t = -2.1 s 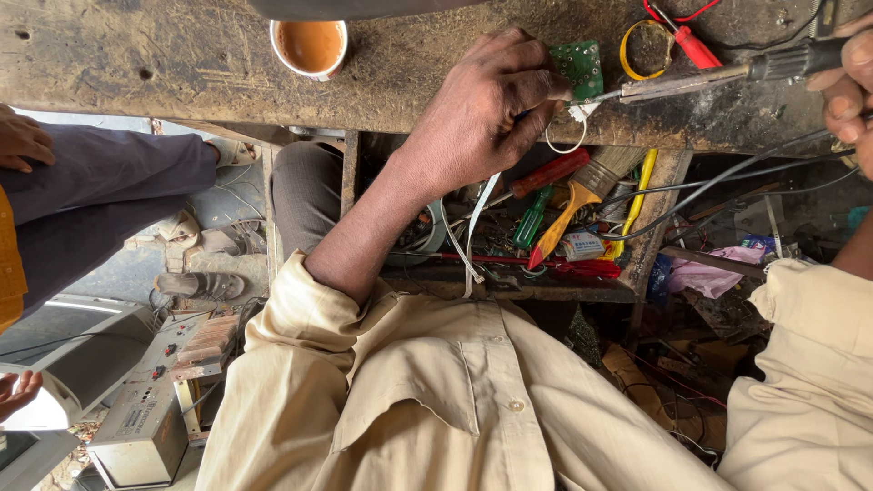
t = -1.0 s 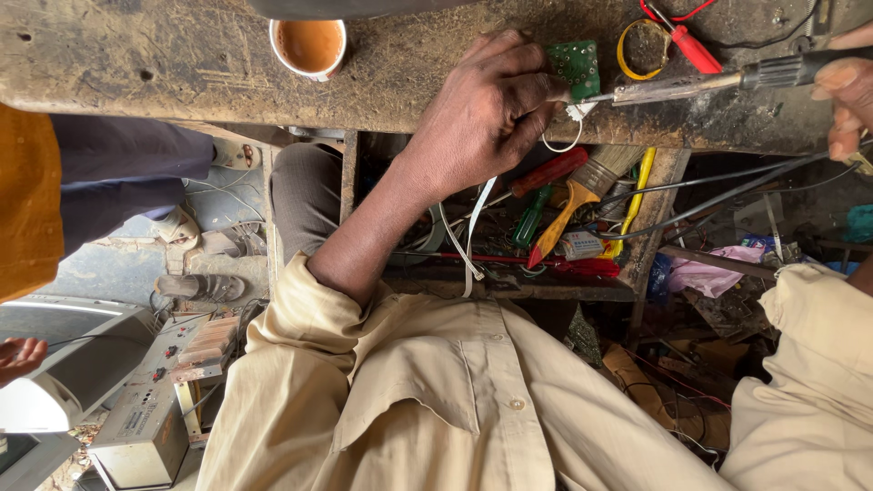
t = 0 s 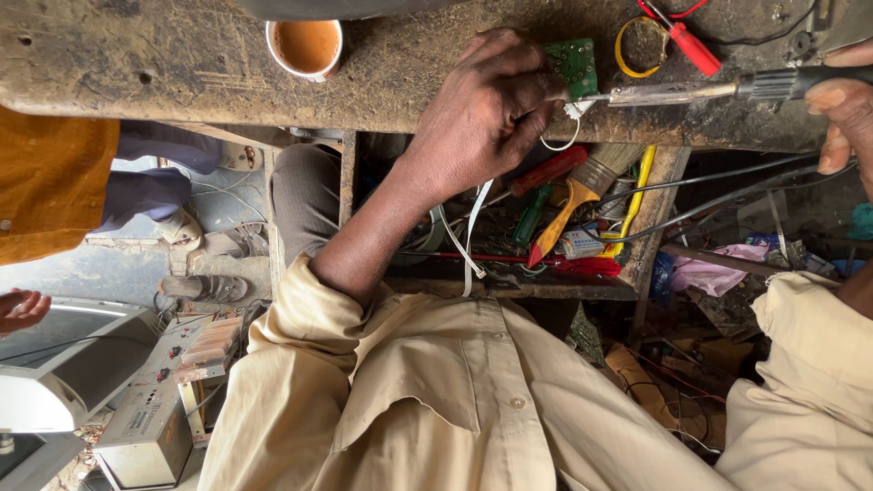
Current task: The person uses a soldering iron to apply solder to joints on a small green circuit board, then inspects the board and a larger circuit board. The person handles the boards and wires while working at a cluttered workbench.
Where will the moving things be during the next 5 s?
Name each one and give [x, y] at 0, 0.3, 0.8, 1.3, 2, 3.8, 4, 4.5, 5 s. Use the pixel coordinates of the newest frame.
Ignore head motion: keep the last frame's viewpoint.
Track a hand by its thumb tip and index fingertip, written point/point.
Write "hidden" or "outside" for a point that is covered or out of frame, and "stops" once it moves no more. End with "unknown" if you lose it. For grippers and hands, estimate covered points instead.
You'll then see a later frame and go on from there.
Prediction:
green and orange circuit board with white wires: [569, 68] [569, 67] [571, 66] [569, 65] [570, 66] [552, 91] [547, 87] [553, 88] [552, 96]
soldering iron with black handle: [743, 87] [743, 88] [741, 90] [738, 90] [738, 92] hidden hidden [825, 183] [814, 186]
left hand: [543, 115]/[559, 90] [548, 115]/[561, 91] [547, 117]/[562, 89] [548, 112]/[560, 90] [547, 116]/[564, 85] [534, 87]/[517, 44] [551, 115]/[519, 3] [553, 135]/outside [550, 136]/[547, 10]
right hand: [831, 93]/[828, 84] [836, 99]/[828, 101] [833, 109]/[818, 114] [824, 103]/[819, 102] [820, 107]/[808, 111] outside outside outside/[843, 252] [867, 254]/[836, 255]

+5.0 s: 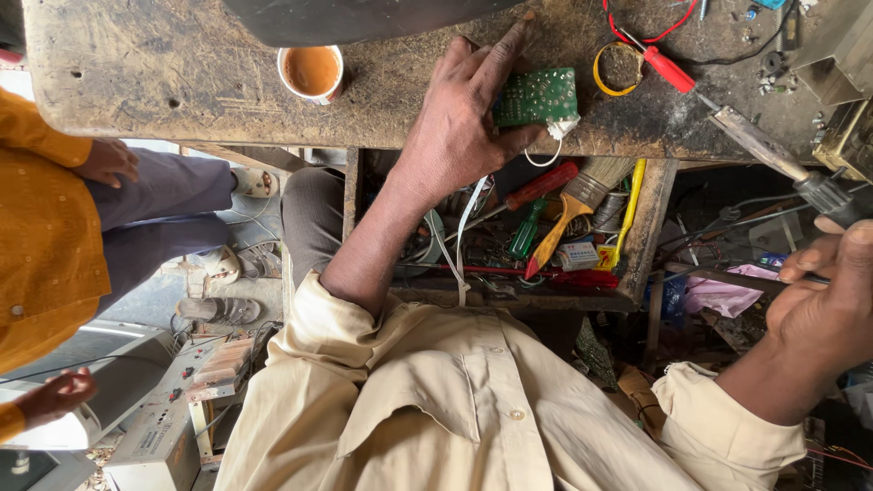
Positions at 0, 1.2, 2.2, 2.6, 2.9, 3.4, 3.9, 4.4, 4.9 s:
green and orange circuit board with white wires: [536, 98] [551, 118] [550, 118] [547, 117] [544, 114] stops
soldering iron with black handle: [799, 177] [765, 179] [749, 176] [738, 172] [746, 158] [752, 144] [705, 136] [716, 126] [726, 117]
blue solder wire spool: hidden hidden hidden hidden hidden [487, 98] [488, 94] [500, 99] [504, 105]
left hand: [538, 137]/[524, 19] [545, 163]/[544, 55] [543, 165]/[544, 52] [547, 166]/[541, 47] [554, 160]/[521, 36] [512, 87]/[508, 69] [514, 85]/[518, 75] [521, 93]/[526, 74] [520, 105]/[529, 81]
right hand: [855, 239]/[828, 243] [825, 230]/[832, 223] [809, 220]/[813, 213] [799, 220]/[804, 210] [809, 208]/[810, 193] [817, 199]/[815, 180] [776, 163]/[788, 148] [816, 161]/[810, 155] [815, 142]/[807, 141]

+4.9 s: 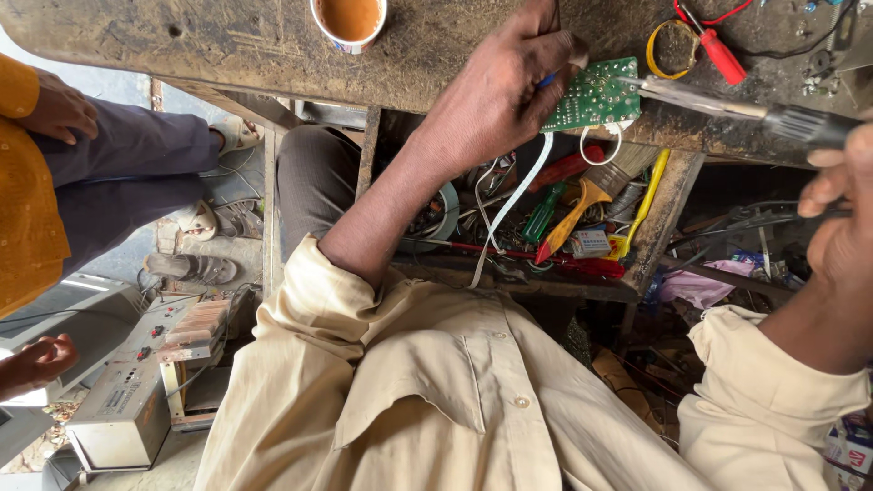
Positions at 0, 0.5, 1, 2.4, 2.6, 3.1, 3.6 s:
soldering iron with black handle: [767, 116] [743, 106] [745, 103] [739, 91] stops
right hand: [858, 152]/[846, 150] [828, 130]/[820, 128] [832, 128]/[826, 120] [822, 107]/[825, 98] stops

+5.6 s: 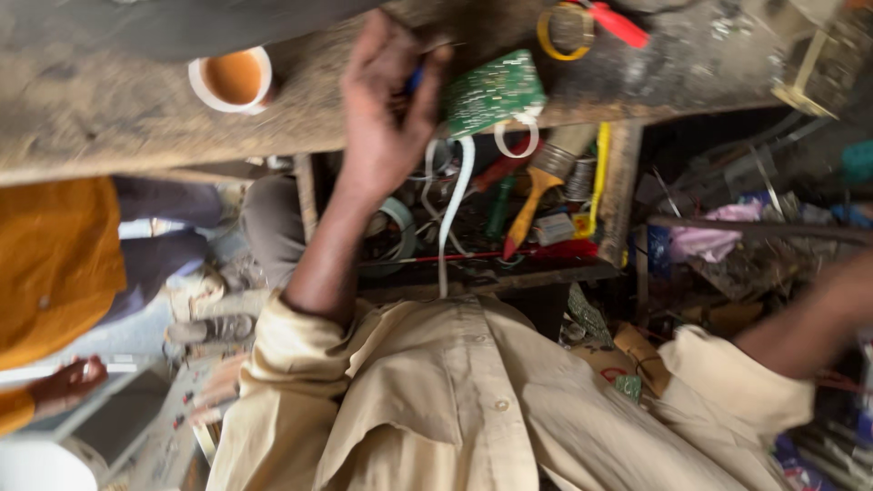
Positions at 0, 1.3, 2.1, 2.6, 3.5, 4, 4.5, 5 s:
green and orange circuit board with white wires: [492, 94] [492, 94] [492, 94] [492, 94] [492, 94] [498, 96] [558, 220] [565, 241]
blue solder wire spool: [415, 79] [418, 70] [397, 52] [444, 128] [533, 274] [638, 107] stops
left hand: [441, 51]/[428, 79] [443, 44]/[432, 42] [417, 26]/[412, 29] [329, 75]/[346, 59] [544, 292]/[497, 186] [489, 135]/[440, 34] [516, 245]/[510, 175] [526, 267]/[508, 191]
right hand: outside outside [613, 353]/[698, 333] [538, 315]/[558, 286] [522, 270]/[546, 252] [610, 98]/[661, 77] [582, 228]/[591, 189] [587, 249]/[597, 211]

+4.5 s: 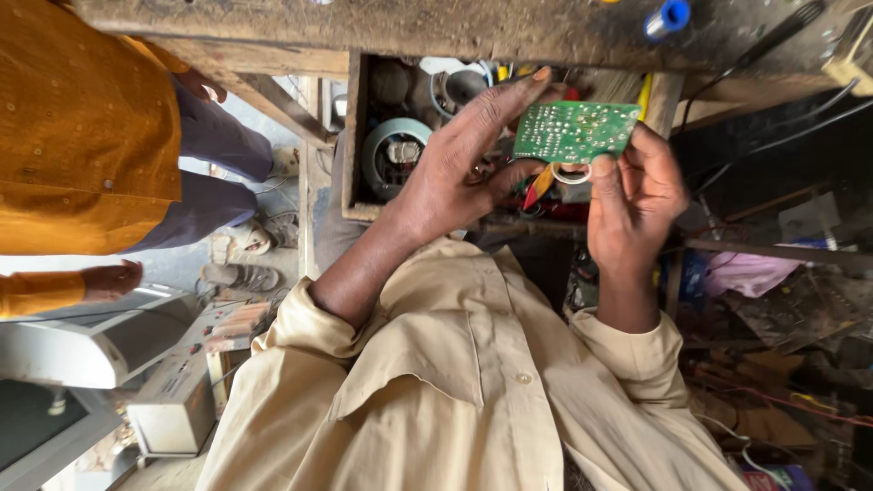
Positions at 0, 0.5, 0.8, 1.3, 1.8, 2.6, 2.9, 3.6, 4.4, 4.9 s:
green and orange circuit board with white wires: [576, 132] [584, 157] [586, 156] [587, 155] [592, 149] [551, 137] [551, 144] [547, 146] [530, 99] [543, 59]
left hand: [534, 171]/[533, 80] [541, 190]/[529, 95] [546, 192]/[531, 96] [543, 196]/[540, 105] [546, 187]/[535, 99] [491, 130]/[539, 119] [485, 122]/[532, 127] [500, 147]/[522, 154] [471, 113]/[500, 89] [475, 63]/[494, 22]
right hand: [602, 157]/[617, 121] [606, 182]/[622, 147] [604, 180]/[617, 146] [603, 183]/[614, 150] [606, 183]/[629, 143] [530, 205]/[548, 197] [573, 183]/[623, 147] [570, 180]/[570, 178] [530, 222]/[568, 156] [545, 166]/[543, 156]

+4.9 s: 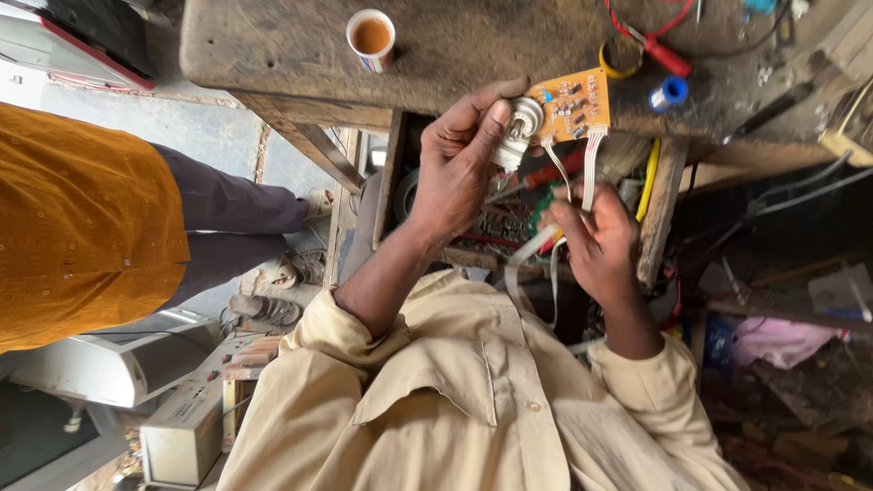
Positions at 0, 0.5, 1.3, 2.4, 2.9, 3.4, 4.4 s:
green and orange circuit board with white wires: [559, 109] [560, 100] [596, 148] [588, 169] [604, 168] [608, 168] [589, 167]
left hand: [502, 112]/[520, 80] [509, 119]/[520, 80] [566, 183]/[572, 152] [552, 173]/[566, 140] [568, 198]/[573, 160] [571, 207]/[572, 166] [557, 183]/[567, 150]
right hand: [562, 204]/[560, 195] [670, 222]/[693, 198] [594, 166]/[610, 163] [623, 183]/[646, 158] [613, 174]/[641, 168] [618, 173]/[633, 165] [621, 182]/[630, 170]

